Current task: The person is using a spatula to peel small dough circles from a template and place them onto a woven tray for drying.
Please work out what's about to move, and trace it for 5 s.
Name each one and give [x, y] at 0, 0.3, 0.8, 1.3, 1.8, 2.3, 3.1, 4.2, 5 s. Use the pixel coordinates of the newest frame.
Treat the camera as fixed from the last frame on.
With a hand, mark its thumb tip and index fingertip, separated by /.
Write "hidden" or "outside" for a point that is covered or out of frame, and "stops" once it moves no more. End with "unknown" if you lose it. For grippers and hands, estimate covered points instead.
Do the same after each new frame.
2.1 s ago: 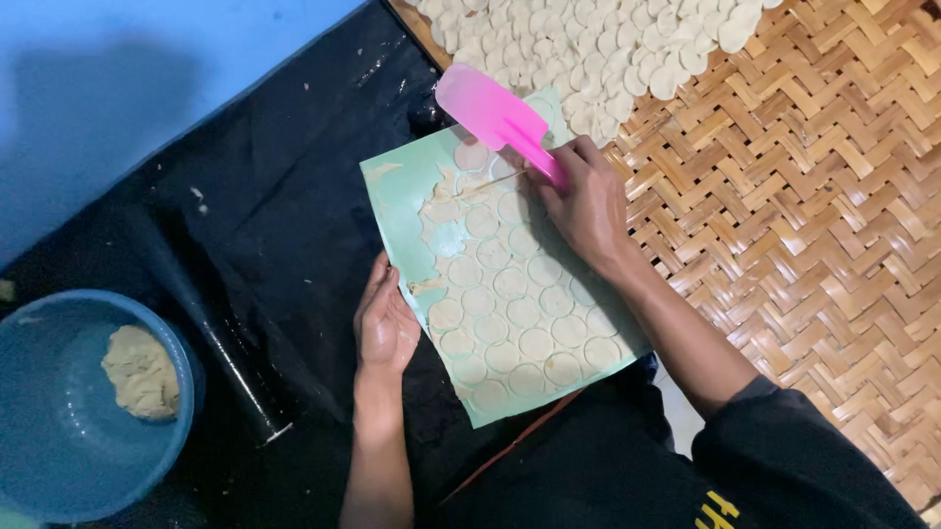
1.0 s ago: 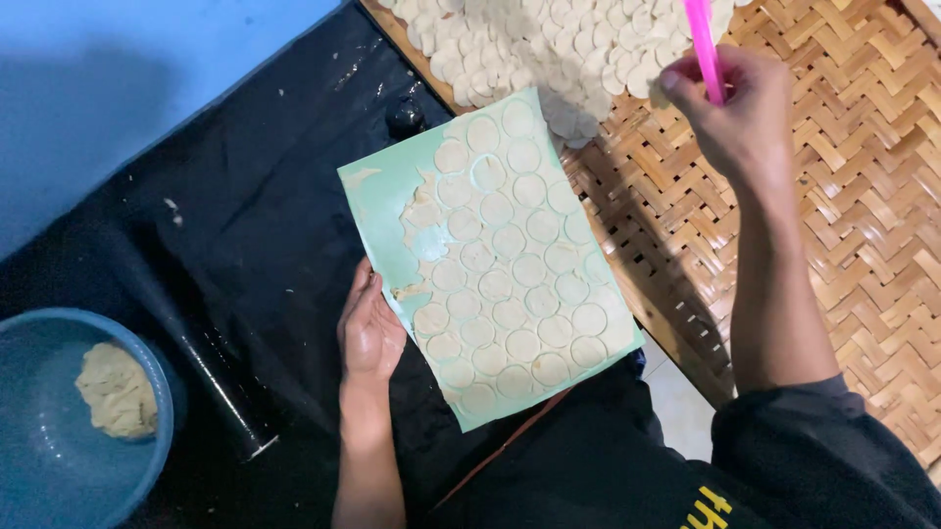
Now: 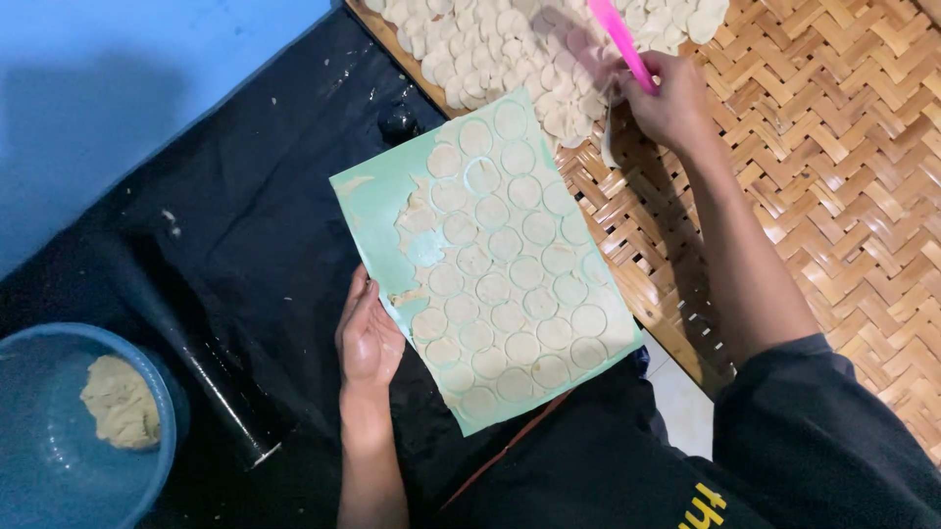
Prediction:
pink spatula: [620, 38] [636, 35] [643, 40] [608, 54] [606, 76] [606, 79] [385, 199] [402, 179] [461, 266]
green plastic template sheet: [488, 263] [488, 263] [489, 261] [491, 261] [492, 263] [495, 262] [491, 247] stops
left hand: [369, 284]/[381, 251] [371, 282]/[383, 252] [373, 281]/[385, 251] [373, 282]/[385, 247] [373, 283]/[385, 248] [376, 281]/[388, 249] [380, 267]/[388, 238] [407, 271]/[390, 233] [390, 267]/[370, 225]
right hand: [624, 75]/[626, 70] [625, 79]/[648, 80] [644, 94]/[660, 94] [623, 114]/[631, 119] [616, 130]/[637, 136] [605, 147]/[636, 148] [450, 245]/[437, 238] [436, 232]/[443, 227] [510, 300]/[501, 272]

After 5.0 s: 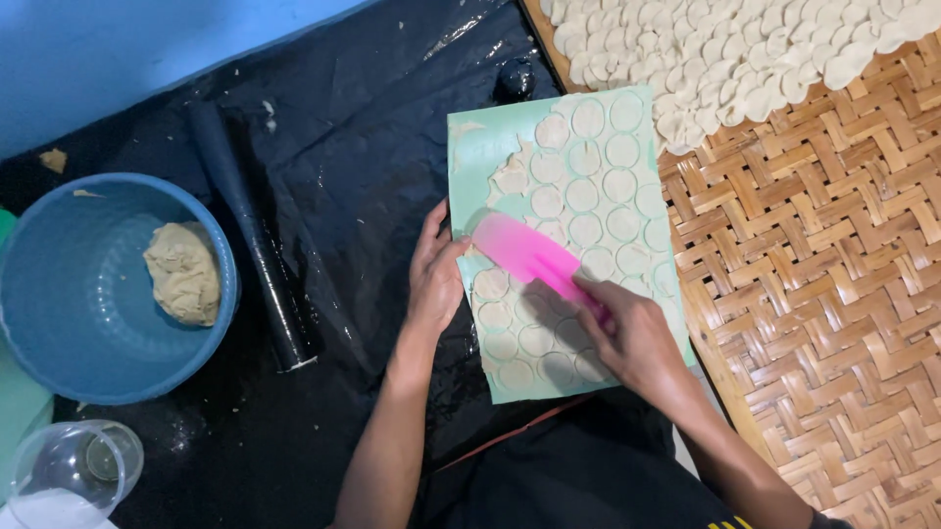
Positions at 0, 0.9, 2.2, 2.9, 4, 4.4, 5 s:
pink spatula: [540, 262] [625, 186] [611, 185] [835, 171] [770, 170] [763, 175] [742, 175]
green plastic template sheet: [566, 247] [561, 257] [565, 255] [570, 249] [611, 231] [615, 244] [616, 252]
small dough circle: [553, 131] [553, 131] [561, 154] [828, 109] hidden hidden hidden
small dough circle: [626, 110] [626, 110] [626, 110] [626, 110] [626, 110] [626, 110] [714, 125]
left hand: [467, 241]/[457, 196] [445, 225]/[471, 210] [453, 227]/[471, 212] [460, 219]/[478, 204] [510, 174]/[526, 154] [515, 186]/[528, 163] [517, 189]/[530, 166]
right hand: [580, 308]/[577, 278] [647, 249]/[652, 221] [636, 238]/[635, 227] [816, 219]/[831, 218] [777, 230]/[792, 213] [760, 232]/[777, 217] [750, 232]/[760, 217]

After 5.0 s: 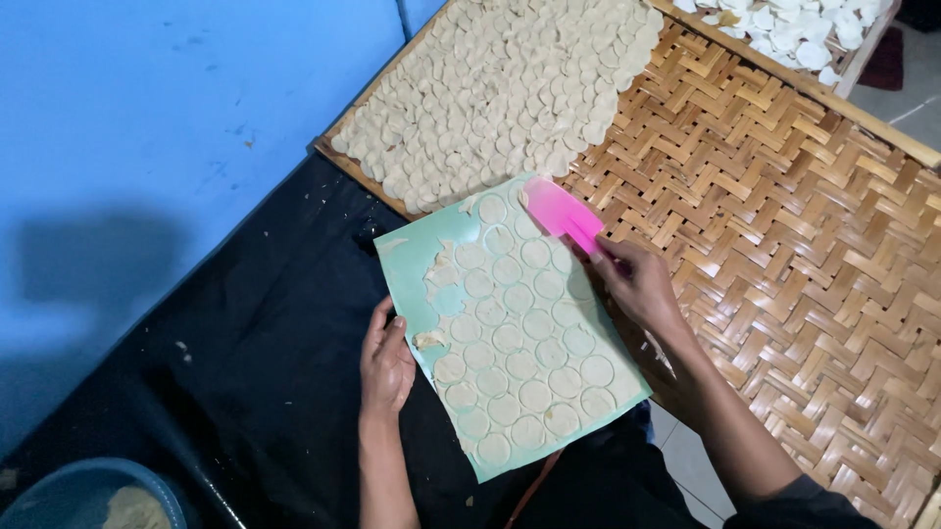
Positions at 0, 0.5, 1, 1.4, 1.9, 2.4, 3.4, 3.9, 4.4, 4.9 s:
pink spatula: [568, 219] [615, 183] [636, 169] [585, 203] [552, 230] [556, 226] [632, 186] [563, 252] [552, 258] [566, 252]
small dough circle: [523, 195] [577, 154] [591, 147] hidden hidden hidden hidden hidden hidden hidden
small dough circle: [498, 240] [498, 240] [498, 240] [498, 240] [498, 240] [498, 240] [498, 240] [498, 240] [505, 245] [515, 230]
right hand: [598, 258]/[601, 241] [633, 229]/[637, 215] [649, 205]/[658, 190] [620, 248]/[623, 224] [585, 267]/[585, 247] [587, 269]/[585, 256] [646, 236]/[655, 215] [598, 292]/[597, 271] [589, 296]/[588, 277] [605, 291]/[606, 275]

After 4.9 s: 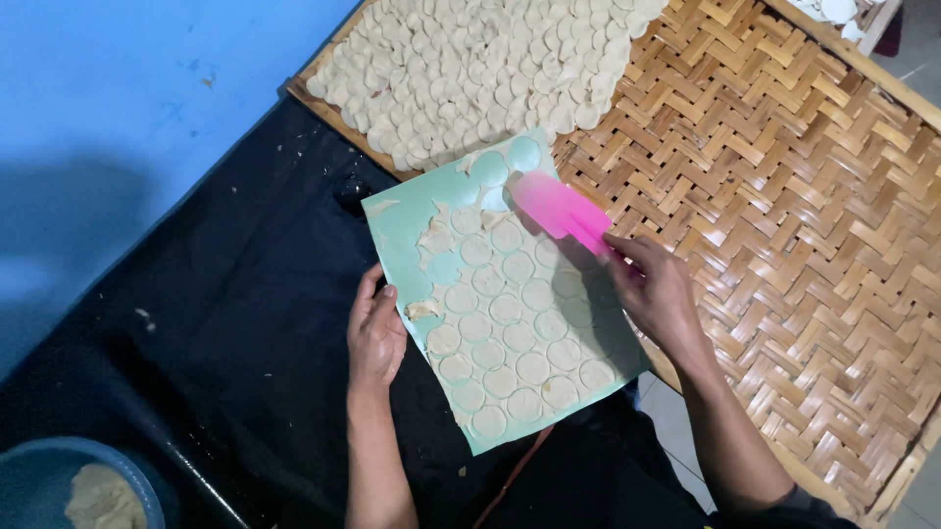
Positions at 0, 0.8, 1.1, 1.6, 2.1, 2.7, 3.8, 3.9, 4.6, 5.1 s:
pink spatula: [568, 212] [585, 214] [576, 207] [623, 145] [640, 150] [600, 232] [613, 157] [611, 157] [635, 249] [620, 260]
small dough circle: [531, 184] [531, 184] [531, 184] [583, 113] hidden hidden hidden hidden hidden hidden
small dough circle: [538, 217] [538, 217] [538, 217] [538, 217] [538, 217] [538, 217] [561, 132] [560, 132] hidden hidden
right hand: [606, 256]/[608, 238] [616, 254]/[623, 237] [607, 252]/[614, 236] [641, 193]/[652, 179] [657, 201]/[668, 185] [636, 270]/[642, 253] [634, 203]/[642, 181] [637, 203]/[643, 177] [667, 294]/[676, 276] [654, 300]/[660, 286]

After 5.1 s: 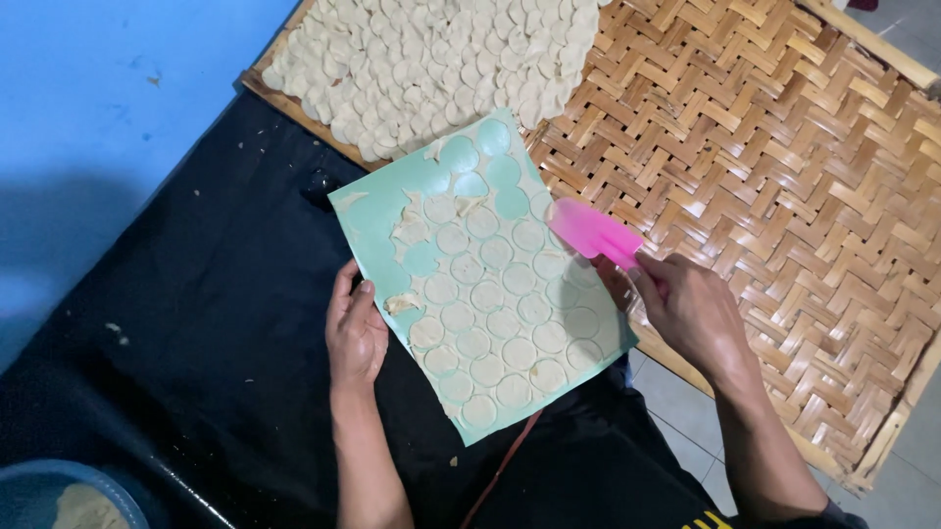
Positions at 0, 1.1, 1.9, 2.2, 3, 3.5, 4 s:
pink spatula: [600, 237] [569, 145] [542, 203] [519, 225] [513, 226] [516, 199] [512, 203]
small dough circle: [545, 209] [528, 112] hidden hidden hidden hidden hidden
right hand: [635, 275]/[641, 260] [599, 186]/[606, 173] [587, 244]/[590, 224] [573, 262]/[564, 237] [565, 262]/[559, 238] [569, 240]/[559, 217] [561, 243]/[557, 219]

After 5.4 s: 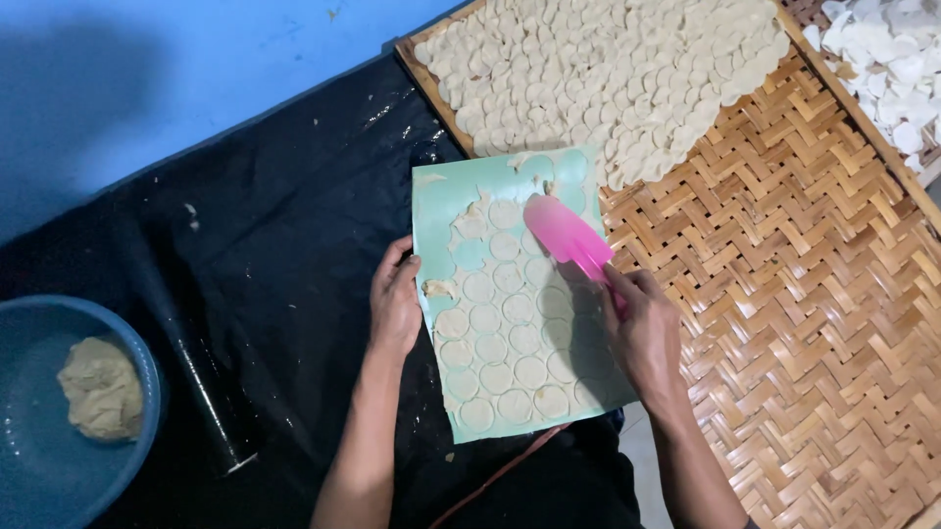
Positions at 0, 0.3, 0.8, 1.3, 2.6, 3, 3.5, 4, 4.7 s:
pink spatula: [572, 240] [554, 235] [645, 221] [678, 226] [361, 280] [355, 282] [350, 276] [437, 223] [861, 74]
green plastic template sheet: [522, 294] [525, 297] [527, 297] [520, 305] [306, 333] [310, 335] [315, 336] [322, 296] [539, 184]
small dough circle: [504, 215] [508, 217] [604, 184] [627, 193] hidden hidden hidden hidden hidden
small dough circle: [592, 243] [592, 243] [592, 243] [592, 243] [592, 243] [592, 243] [280, 303] [375, 218] hidden
left hand: [417, 258]/[424, 240] [421, 261]/[429, 241] [417, 265]/[426, 245] [411, 275]/[417, 257] [188, 393]/[191, 366] [199, 392]/[197, 367] [203, 392]/[201, 366] [210, 380]/[201, 354] [434, 207]/[440, 191]
right hand: [600, 287]/[606, 268] [584, 276]/[586, 259] [661, 274]/[661, 262] [692, 274]/[704, 256] [413, 304]/[412, 284] [405, 308]/[399, 287] [397, 300]/[392, 278] [490, 269]/[480, 251] [856, 124]/[869, 110]

